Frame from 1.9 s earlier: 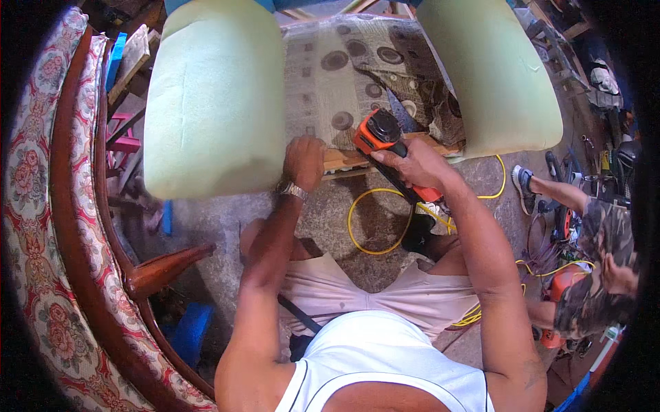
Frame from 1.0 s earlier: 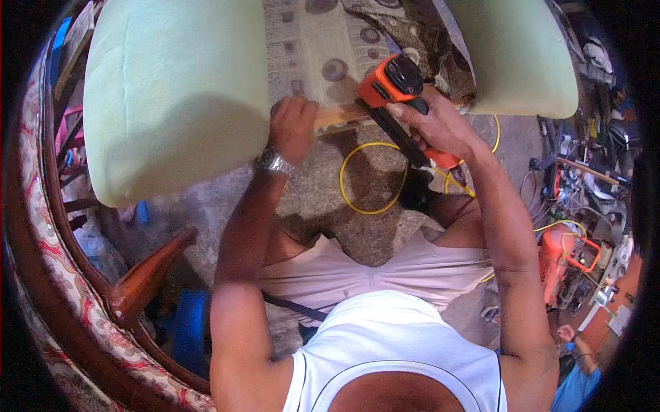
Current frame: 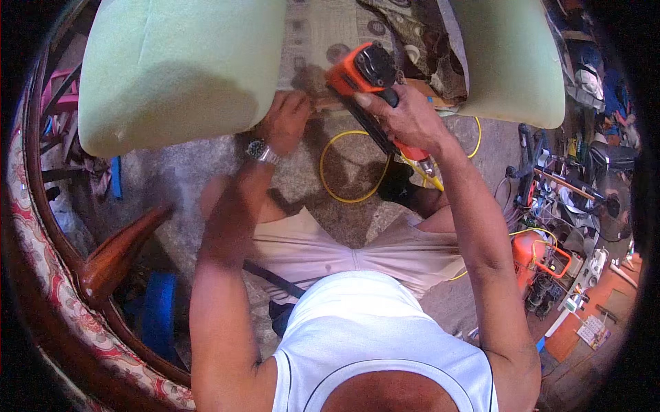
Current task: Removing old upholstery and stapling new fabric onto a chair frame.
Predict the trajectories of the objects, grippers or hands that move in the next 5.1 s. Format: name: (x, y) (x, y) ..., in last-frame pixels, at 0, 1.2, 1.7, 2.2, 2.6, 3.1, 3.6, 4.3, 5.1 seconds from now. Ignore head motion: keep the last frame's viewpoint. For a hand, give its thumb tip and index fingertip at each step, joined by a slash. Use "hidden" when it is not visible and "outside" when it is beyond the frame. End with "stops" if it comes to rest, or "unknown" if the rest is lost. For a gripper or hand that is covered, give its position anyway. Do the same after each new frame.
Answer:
orange and black pneumatic staple gun: (375, 93) (367, 95) (372, 91) (370, 83) (357, 89) (331, 87) (314, 83) (401, 99) (406, 95)
beige fabric with brown circle pattern: (353, 35) (381, 16) (371, 17) (364, 13) (364, 20) (365, 30) (381, 25) (374, 29) (359, 25)
left hand: (309, 113)/(312, 100) (289, 91)/(290, 87) (287, 96)/(289, 93) (287, 104)/(292, 93) (284, 120)/(293, 100) (280, 119)/(280, 109) (283, 147)/(280, 142) (297, 72)/(271, 49) (278, 27)/(251, 28)
right hand: (360, 100)/(376, 110) (356, 104)/(360, 102) (356, 99)/(360, 111) (358, 93)/(360, 94) (337, 98)/(351, 103) (319, 103)/(336, 103) (304, 98)/(315, 97) (412, 129)/(421, 107) (420, 122)/(426, 103)

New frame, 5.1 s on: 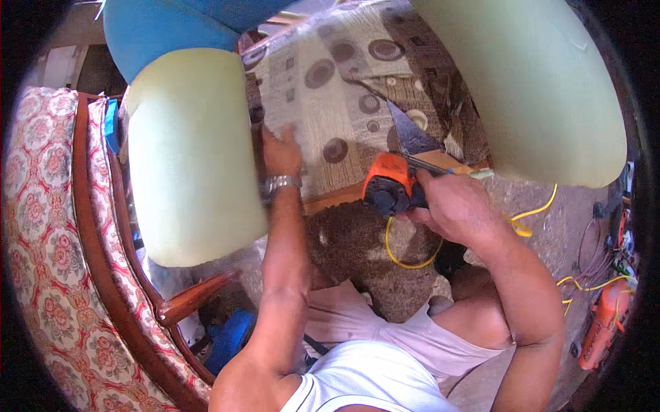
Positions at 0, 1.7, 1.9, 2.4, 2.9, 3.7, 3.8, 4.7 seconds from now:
orange and black pneumatic staple gun: (398, 184) (406, 182) (401, 185) (423, 202) (486, 192) (489, 192) (486, 193) (475, 192)
beige fabric with brown circle pattern: (351, 105) (355, 88) (353, 89) (345, 98) (350, 105) (354, 118) (352, 121) (362, 119)
left hand: (288, 126)/(269, 130) (370, 110)/(370, 100) (360, 137)/(361, 130) (390, 134)/(376, 148) (392, 166)/(391, 181) (374, 158)/(367, 164) (373, 160)/(367, 164) (357, 157)/(359, 174)
right hand: (414, 216)/(429, 185) (411, 213)/(425, 177) (408, 215)/(425, 179) (430, 239)/(440, 196) (479, 235)/(499, 204) (486, 233)/(492, 197) (484, 236)/(491, 200) (475, 236)/(490, 205)

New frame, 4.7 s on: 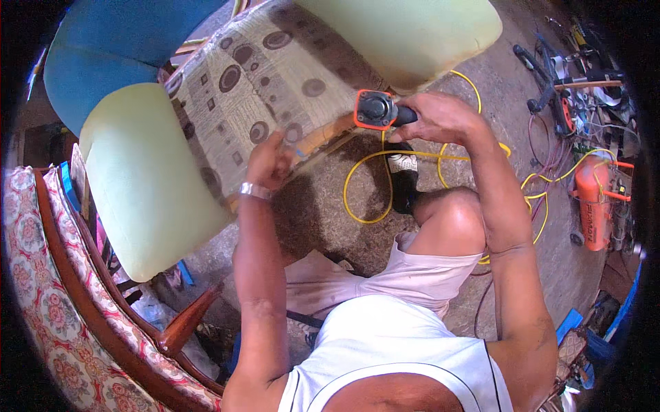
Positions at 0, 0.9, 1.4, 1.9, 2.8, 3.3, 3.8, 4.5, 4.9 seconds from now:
orange and black pneumatic staple gun: (381, 111) (372, 114) (378, 112) (347, 125) (308, 131) (281, 131) (335, 130) (327, 121) (313, 131)
beige fabric with brown circle pattern: (268, 93) (268, 97) (264, 96) (269, 104) (313, 62) (279, 72) (267, 99) (262, 111) (265, 118)
left hand: (280, 132)/(286, 145) (299, 121)/(296, 132) (297, 128)/(294, 139) (303, 143)/(298, 148) (282, 124)/(294, 123) (272, 135)/(265, 127) (297, 142)/(293, 151) (295, 156)/(283, 162) (292, 161)/(279, 165)
right hand: (397, 143)/(402, 118) (388, 145)/(387, 115) (371, 140)/(383, 125) (335, 148)/(364, 138) (314, 162)/(330, 142) (292, 163)/(314, 142) (332, 159)/(343, 140) (321, 144)/(343, 136) (310, 158)/(323, 138)

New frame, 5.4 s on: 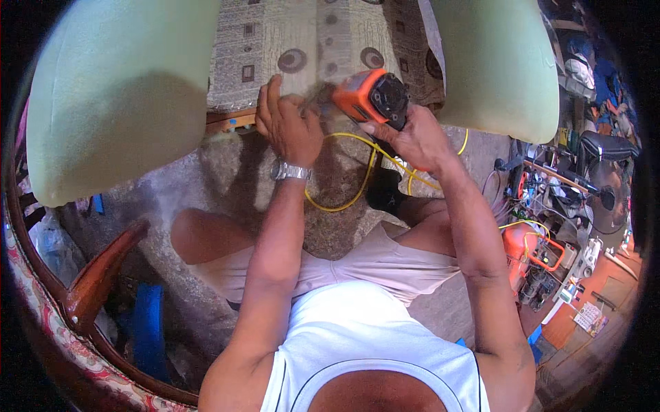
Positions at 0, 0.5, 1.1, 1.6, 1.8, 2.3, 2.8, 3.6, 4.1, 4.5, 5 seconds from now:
orange and black pneumatic staple gun: (376, 103) (390, 121) (416, 186) (462, 127) (464, 128) (465, 123) (468, 114) (461, 104) (459, 105) (455, 104) (447, 108)
beige fabric with brown circle pattern: (322, 46) (330, 42) (326, 36) (320, 26) (325, 28) stops
left hand: (308, 108)/(299, 102) (310, 109)/(295, 92) (394, 106)/(397, 96) (400, 104)/(403, 95) (389, 105)/(396, 98) (378, 103)/(385, 94) (385, 95)/(379, 92) (363, 99)/(365, 93) (368, 95)/(368, 89) (364, 105)/(368, 98) (361, 117)/(374, 100)
right hand: (367, 130)/(378, 117) (389, 153)/(400, 132) (425, 215)/(432, 187) (453, 157)/(461, 146) (455, 149)/(458, 142) (455, 145)/(459, 138) (457, 140)/(462, 129) (453, 132)/(458, 116) (451, 135)/(456, 121) (447, 121)/(445, 112) (436, 115)/(441, 115)

